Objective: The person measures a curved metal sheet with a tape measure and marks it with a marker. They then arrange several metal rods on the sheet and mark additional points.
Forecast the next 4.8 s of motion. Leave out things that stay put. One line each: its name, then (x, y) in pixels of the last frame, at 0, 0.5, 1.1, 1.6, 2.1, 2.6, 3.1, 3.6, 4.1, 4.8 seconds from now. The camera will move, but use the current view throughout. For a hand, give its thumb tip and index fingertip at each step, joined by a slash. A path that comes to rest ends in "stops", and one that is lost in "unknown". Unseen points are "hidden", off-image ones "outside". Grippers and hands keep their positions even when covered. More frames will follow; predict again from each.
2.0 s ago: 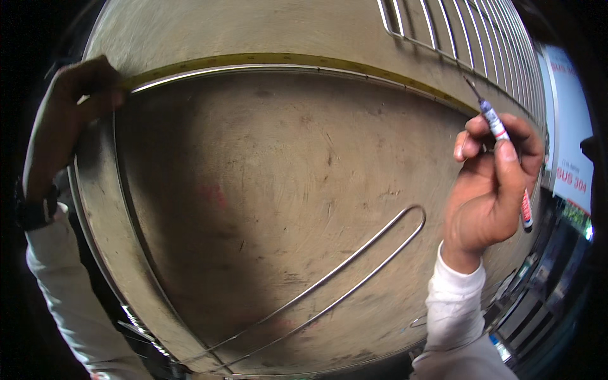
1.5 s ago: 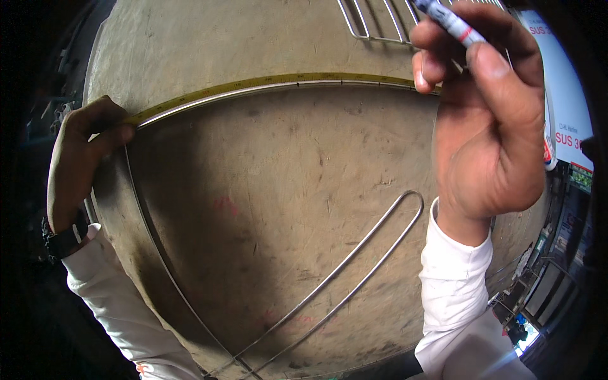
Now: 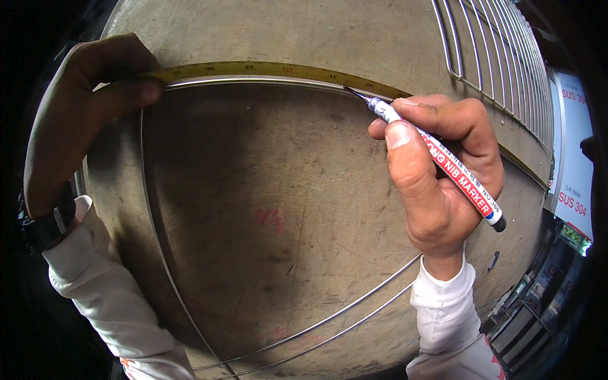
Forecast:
white and red long nib marker: (437, 154) (446, 159) (391, 154) (388, 146) (403, 146) (373, 161) (347, 144) (332, 136) (332, 136) (337, 133)
yellow and black tape measure: (318, 74) (321, 75) (298, 67) (302, 63) (299, 64) (294, 61) (291, 61) (276, 60) stops
left hand: (139, 94)/(139, 63) (143, 91)/(138, 56) (128, 95)/(125, 65) (133, 94)/(129, 63) (131, 93)/(128, 60) (138, 99)/(136, 67) (136, 96)/(134, 67) (140, 105)/(138, 76) (147, 101)/(145, 75) (141, 91)/(142, 69)
right hand: (396, 135)/(402, 116) (412, 142)/(414, 115) (338, 131)/(352, 106) (335, 125)/(351, 102) (357, 128)/(363, 86) (318, 135)/(326, 103) (298, 127)/(305, 98) (283, 118)/(286, 87) stops

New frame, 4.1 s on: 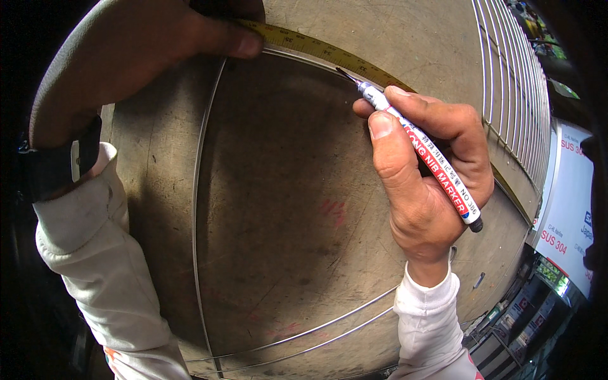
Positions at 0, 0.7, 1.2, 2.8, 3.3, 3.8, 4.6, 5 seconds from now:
white and red long nib marker: (423, 148) (428, 147) (427, 149) (403, 122) (426, 153) (396, 119) (392, 120) (387, 121)
yellow and black tape measure: (356, 65) (359, 65) (357, 63) hidden hidden hidden (306, 43) (319, 47)
left hand: (209, 55)/(212, 28) (210, 40)/(214, 20) (215, 42)/(215, 24) unknown
right hand: (379, 122)/(393, 97) (381, 124)/(395, 99) (384, 123)/(397, 98) (347, 92)/(358, 68) (379, 119)/(386, 99) (340, 87)/(346, 65) (330, 89)/(341, 67) (324, 87)/(334, 65)

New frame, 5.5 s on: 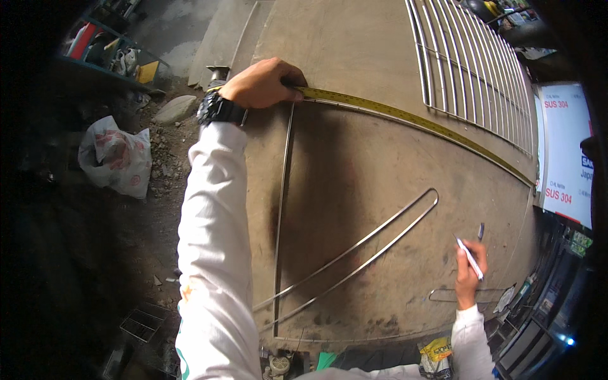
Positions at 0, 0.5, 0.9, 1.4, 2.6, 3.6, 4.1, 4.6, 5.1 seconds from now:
white and red long nib marker: (469, 258) hidden hidden hidden hidden hidden hidden (432, 340) (472, 331)
yellow and black tape measure: (399, 114) (436, 127) (439, 128) (439, 129) hidden (418, 107) (218, 128) (320, 243) (389, 313)
left hand: (297, 96)/(299, 85) (303, 88)/(302, 82) (301, 84)/(300, 82) (299, 84)/(297, 80) (295, 74)/(296, 71) (266, 68)/(271, 58) (239, 139)/(208, 101) (285, 313)/(289, 307) (442, 285)/(435, 269)
right hand: (461, 252)/(464, 246) (421, 371)/(422, 371) (407, 357)/(407, 357) (403, 354)/(403, 354) (394, 364)/(395, 363) (395, 358)/(395, 357) (398, 362)/(398, 361) (430, 336)/(431, 333) (472, 323)/(469, 318)

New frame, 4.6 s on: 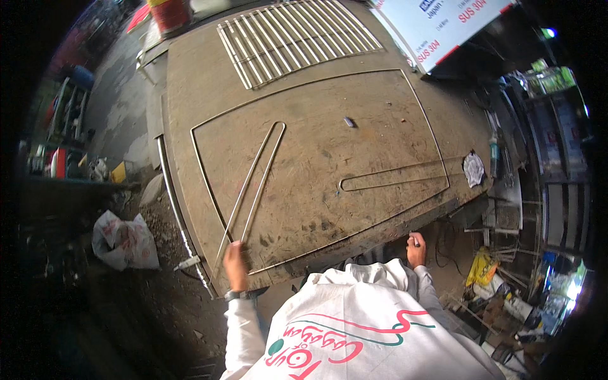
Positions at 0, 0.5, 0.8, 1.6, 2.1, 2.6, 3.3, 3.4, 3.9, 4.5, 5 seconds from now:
white and red long nib marker: (415, 241) (422, 197) (427, 193) (408, 189) (407, 203) (433, 210) (400, 232) (395, 235) (368, 252) hidden hidden
yellow and black tape measure: (232, 185) (322, 216) stops
small translucent marker cap: (350, 122) (350, 122) (337, 120) (387, 194) (390, 205) (432, 217) hidden hidden hidden hidden hidden
U-shaped steel rod: (401, 177) (401, 177) (401, 177) (401, 177) (401, 177) (395, 176) (355, 165) (330, 163) (319, 185) (319, 173) (311, 162)
left hand: (234, 243)/(241, 244) (348, 175)/(329, 167) (341, 123)/(328, 123) (380, 200)/(381, 188) (325, 229)/(322, 204) (336, 191)/(318, 184) (287, 154)/(282, 153) (261, 130)/(259, 132) (250, 87)/(246, 85) (257, 82)/(251, 81) (267, 91)/(265, 84)
right hand: (410, 238)/(409, 235) (411, 189)/(406, 188) (425, 193)/(423, 187) (406, 191)/(405, 189) (408, 205)/(404, 200) (432, 187)/(427, 192) (442, 174)/(444, 172) (436, 199)/(438, 197) (362, 242)/(365, 242) stops

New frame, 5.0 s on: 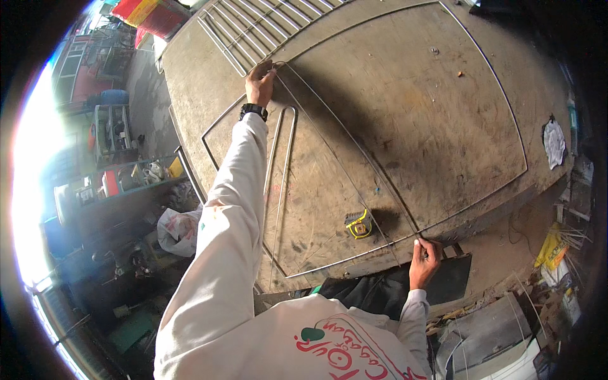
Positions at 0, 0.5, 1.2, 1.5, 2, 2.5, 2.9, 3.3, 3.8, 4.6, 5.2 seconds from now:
white and red long nib marker: hidden hidden hidden hidden hidden hidden hidden hidden (481, 267) (496, 216) (481, 193)
U-shaped steel rod: (342, 152) (350, 147) (354, 144) (357, 144) (367, 154) (357, 149) (371, 144) (368, 140) (367, 154) stops
left hand: (274, 69)/(270, 61) (283, 63)/(280, 56) (284, 64)/(278, 56) (296, 63)/(294, 49) (287, 55)/(279, 50) (278, 59)/(271, 50) (305, 61)/(301, 50) (304, 61)/(301, 47) (276, 193)/(267, 178) (367, 228)/(348, 204) (381, 260)/(378, 258)
right hand: (418, 242)/(421, 240) (416, 243)/(419, 241) (413, 241)/(416, 239) (414, 242)/(417, 241) (417, 240)/(419, 236) (412, 240)/(415, 236) (420, 242)/(422, 239) (418, 244)/(422, 240) (485, 256)/(477, 252) (491, 222)/(490, 220) (472, 203)/(483, 201)

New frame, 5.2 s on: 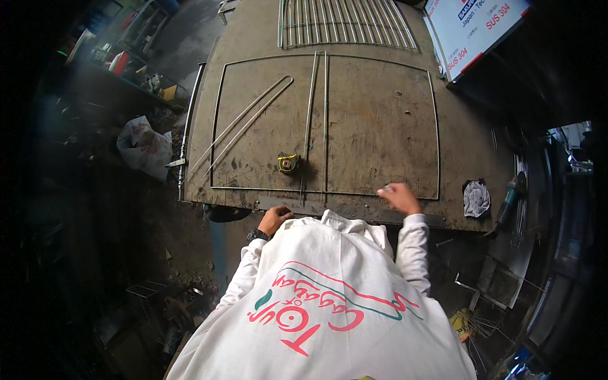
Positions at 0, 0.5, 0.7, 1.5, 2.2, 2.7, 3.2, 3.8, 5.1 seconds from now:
white and red long nib marker: (389, 190) (371, 222) (369, 223) (373, 213) (357, 205) (336, 193) (335, 191) (335, 191) (377, 175)
U-shaped steel rod: (317, 123) (317, 123) (317, 123) (317, 123) (317, 123) (320, 123) (321, 123) (323, 118) (344, 111)
left hand: (290, 211)/(289, 212) (285, 208)/(286, 212) (281, 206)/(282, 210) (284, 190)/(281, 191) (301, 202)/(298, 199) (305, 201)/(302, 195) (311, 202)/(310, 190) (312, 202)/(310, 190) (306, 185)/(308, 170)
right hand: (379, 192)/(389, 198) (362, 221)/(362, 228) (361, 219)/(360, 226) (365, 210)/(365, 218) (348, 207)/(354, 210) (327, 193)/(335, 191) (326, 193)/(334, 192) (327, 194)/(335, 193) (372, 174)/(378, 177)

